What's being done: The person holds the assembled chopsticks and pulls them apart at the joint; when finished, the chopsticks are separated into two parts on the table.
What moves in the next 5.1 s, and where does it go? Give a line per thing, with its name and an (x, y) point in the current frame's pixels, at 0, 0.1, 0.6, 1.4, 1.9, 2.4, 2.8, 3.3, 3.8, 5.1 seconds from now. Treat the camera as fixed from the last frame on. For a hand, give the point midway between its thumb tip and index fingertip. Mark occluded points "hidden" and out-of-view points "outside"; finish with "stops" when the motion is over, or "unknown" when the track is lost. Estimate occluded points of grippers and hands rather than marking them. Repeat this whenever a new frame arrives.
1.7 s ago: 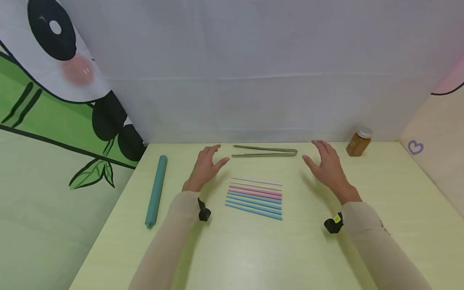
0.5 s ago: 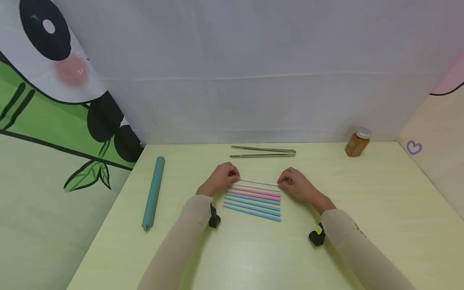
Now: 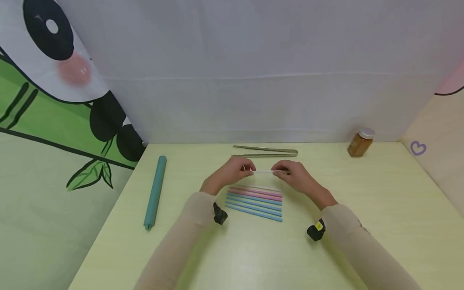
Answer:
thin pale pink chopstick half: (249, 171) (250, 171) (251, 171) (251, 168) (253, 167) (205, 162) (235, 161) (288, 166) (297, 171) (299, 168)
thin pale pink chopstick half: (275, 172) (276, 172) (276, 172) (277, 168) (279, 168) (336, 164) (345, 168) (338, 170) (334, 172) hidden
left hand: (247, 172) (251, 173) (253, 172) (253, 168) (254, 168) (207, 163) (238, 162) (286, 167) (293, 171) unknown
right hand: (266, 172) (263, 173) (263, 173) (264, 170) (267, 169) (324, 164) (331, 167) (326, 170) (323, 171) unknown

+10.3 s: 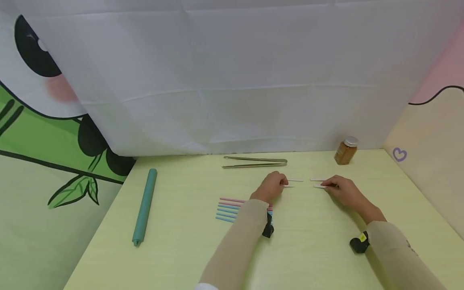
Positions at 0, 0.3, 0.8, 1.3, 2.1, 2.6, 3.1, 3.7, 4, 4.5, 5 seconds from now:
pink chopstick half: (233, 200) (233, 200) (233, 200) (233, 200) (233, 200) (233, 200) (235, 201) (238, 196) (241, 192) stops
pink chopstick half: (259, 208) (259, 208) (259, 208) (259, 208) (259, 208) (259, 208) (260, 204) (264, 199) (268, 196) stops
left hand: (277, 184) (282, 185) (285, 184) (281, 179) (241, 180) (224, 195) (226, 199) (228, 195) (236, 194) (245, 194) (245, 194)
right hand: (316, 187) (316, 187) (316, 187) (316, 185) (284, 188) (267, 198) (262, 205) (264, 200) (259, 197) (252, 196) (254, 196)

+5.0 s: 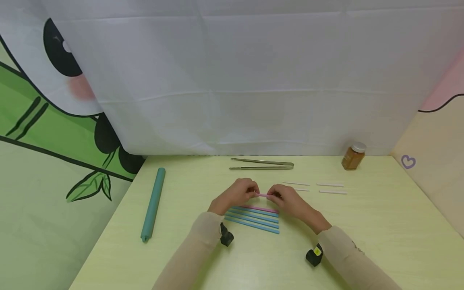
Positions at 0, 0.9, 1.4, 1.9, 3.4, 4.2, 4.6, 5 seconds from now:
pink chopstick half: (250, 193) (246, 184) (282, 191) (293, 194) (298, 194) stops
pink chopstick half: (277, 197) (312, 196) (335, 196) stops
left hand: (252, 195) (246, 185) (276, 191) (286, 193) (291, 189) (241, 193) (236, 202) (236, 202)
right hand: (261, 198) (297, 195) (322, 196) (324, 197) (322, 196) (283, 199) (270, 207) (269, 208)

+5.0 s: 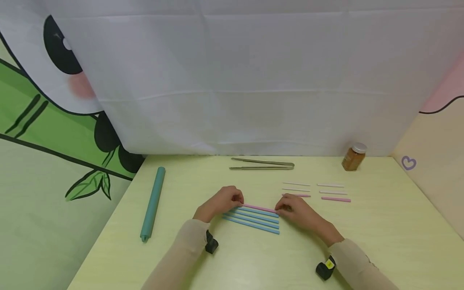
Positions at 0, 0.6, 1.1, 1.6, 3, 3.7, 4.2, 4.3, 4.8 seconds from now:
pink chopstick half: (244, 205) (246, 199) (249, 199) (252, 198) (215, 182) (276, 195) (296, 201) stops
pink chopstick half: (269, 210) (272, 205) (275, 202) (278, 202) (325, 194) (345, 203) (339, 207) stops
left hand: (236, 204) (238, 198) (248, 200) (251, 199) (217, 182) (273, 195) (289, 200) stops
right hand: (269, 211) (268, 204) (261, 203) (262, 201) (312, 194) (335, 202) (328, 206) stops

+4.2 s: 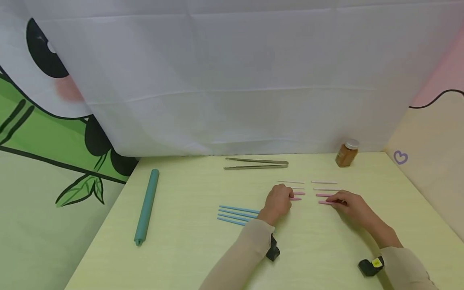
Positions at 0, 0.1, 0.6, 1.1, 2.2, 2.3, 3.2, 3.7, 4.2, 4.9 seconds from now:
blue chopstick half: (233, 208) (233, 208) (233, 208) (233, 208) (233, 208) (235, 210) (244, 204) (245, 203) (222, 190) (249, 198)
blue chopstick half: (261, 213) (261, 213) (261, 213) (261, 213) (261, 213) (261, 213) (270, 206) (271, 205) (287, 205) (312, 206)
left hand: (284, 199) (284, 198) (285, 198) (287, 198) (228, 205) (230, 207) (243, 204) (248, 204) (224, 190) (250, 198)
right hand: (322, 203) (322, 203) (321, 202) (322, 202) (268, 210) (264, 213) (257, 207) (255, 207) (273, 205) (297, 206)

